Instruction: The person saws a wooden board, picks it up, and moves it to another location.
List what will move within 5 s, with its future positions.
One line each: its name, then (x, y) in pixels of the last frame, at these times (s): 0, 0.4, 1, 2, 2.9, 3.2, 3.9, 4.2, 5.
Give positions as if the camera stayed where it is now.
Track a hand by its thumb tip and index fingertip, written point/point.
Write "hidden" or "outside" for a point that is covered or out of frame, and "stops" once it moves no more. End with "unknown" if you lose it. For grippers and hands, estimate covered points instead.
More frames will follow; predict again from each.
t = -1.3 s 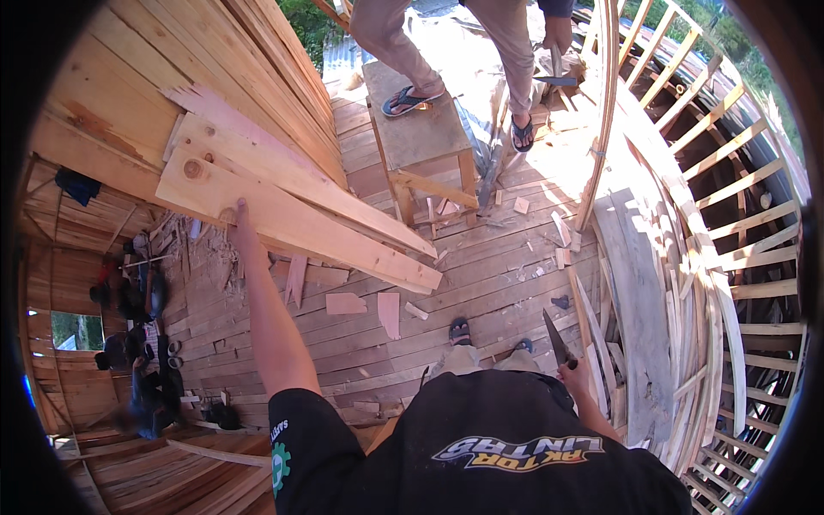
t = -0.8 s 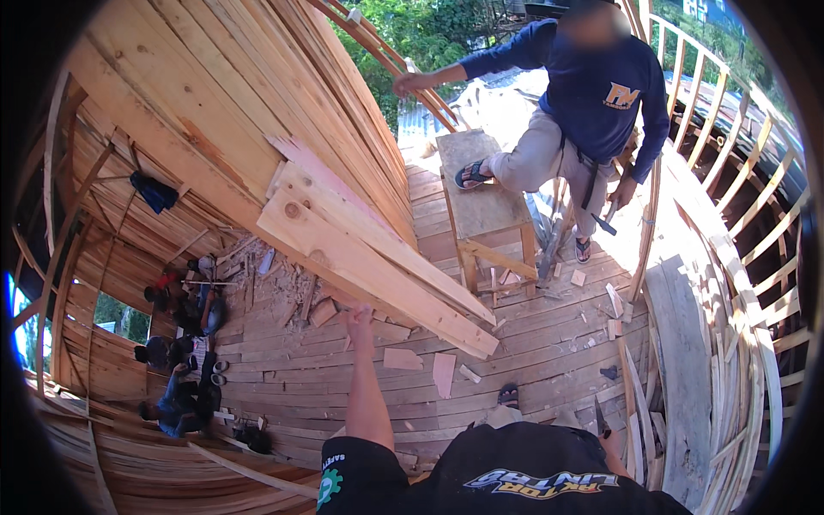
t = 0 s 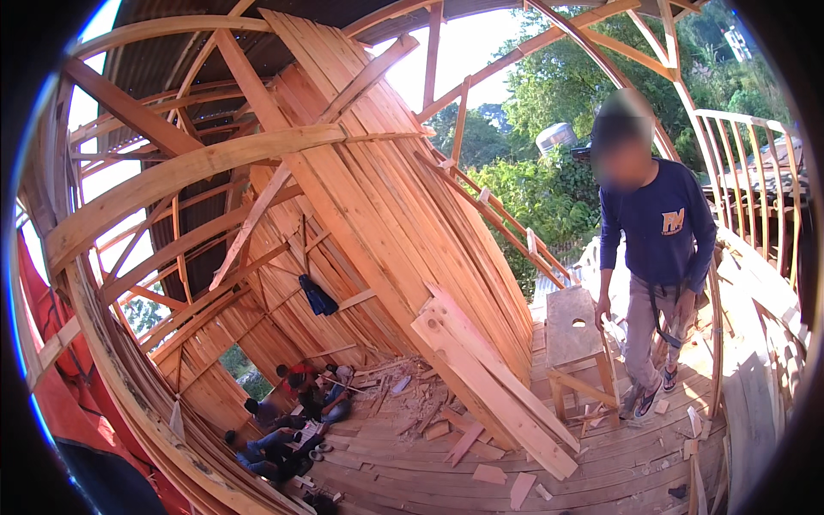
left hand: (482, 510)/(478, 511) outside unknown
right hand: (632, 514)/(637, 510) outside outside outside outside unknown

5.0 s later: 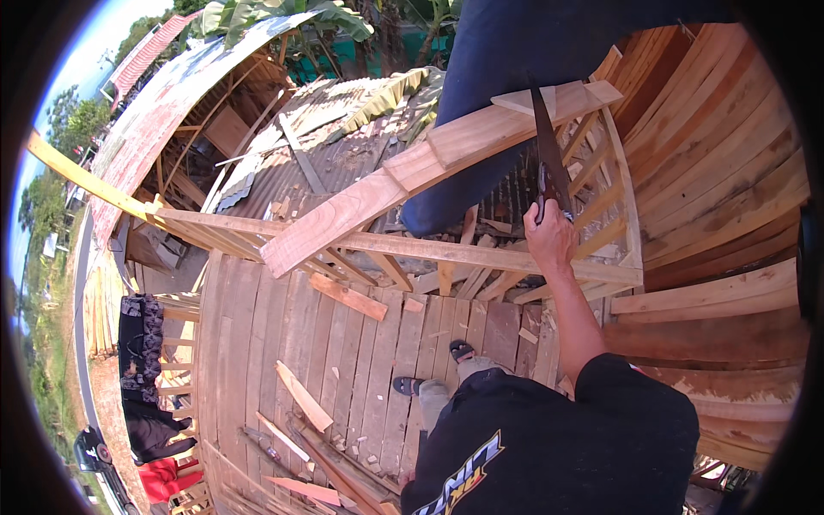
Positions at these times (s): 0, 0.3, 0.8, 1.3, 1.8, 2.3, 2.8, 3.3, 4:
hand saw: (548, 151) (543, 126) (490, 122) (499, 118) hidden hidden hidden hidden hidden
left hand: (401, 461)/(403, 462) (371, 445)/(373, 446) (349, 462)/(352, 461) (359, 432)/(363, 433) (386, 426)/(394, 429) (322, 427)/(331, 426) (322, 410)/(328, 413) (249, 383)/(255, 383) (209, 372)/(212, 375)
right hand: (532, 206)/(543, 214) (511, 136)/(524, 145) (436, 148)/(447, 139) (447, 132)/(467, 132) (359, 180)/(352, 160) (258, 269)/(252, 263) (248, 284)/(250, 283) (207, 263)/(209, 265) (227, 255)/(231, 252)

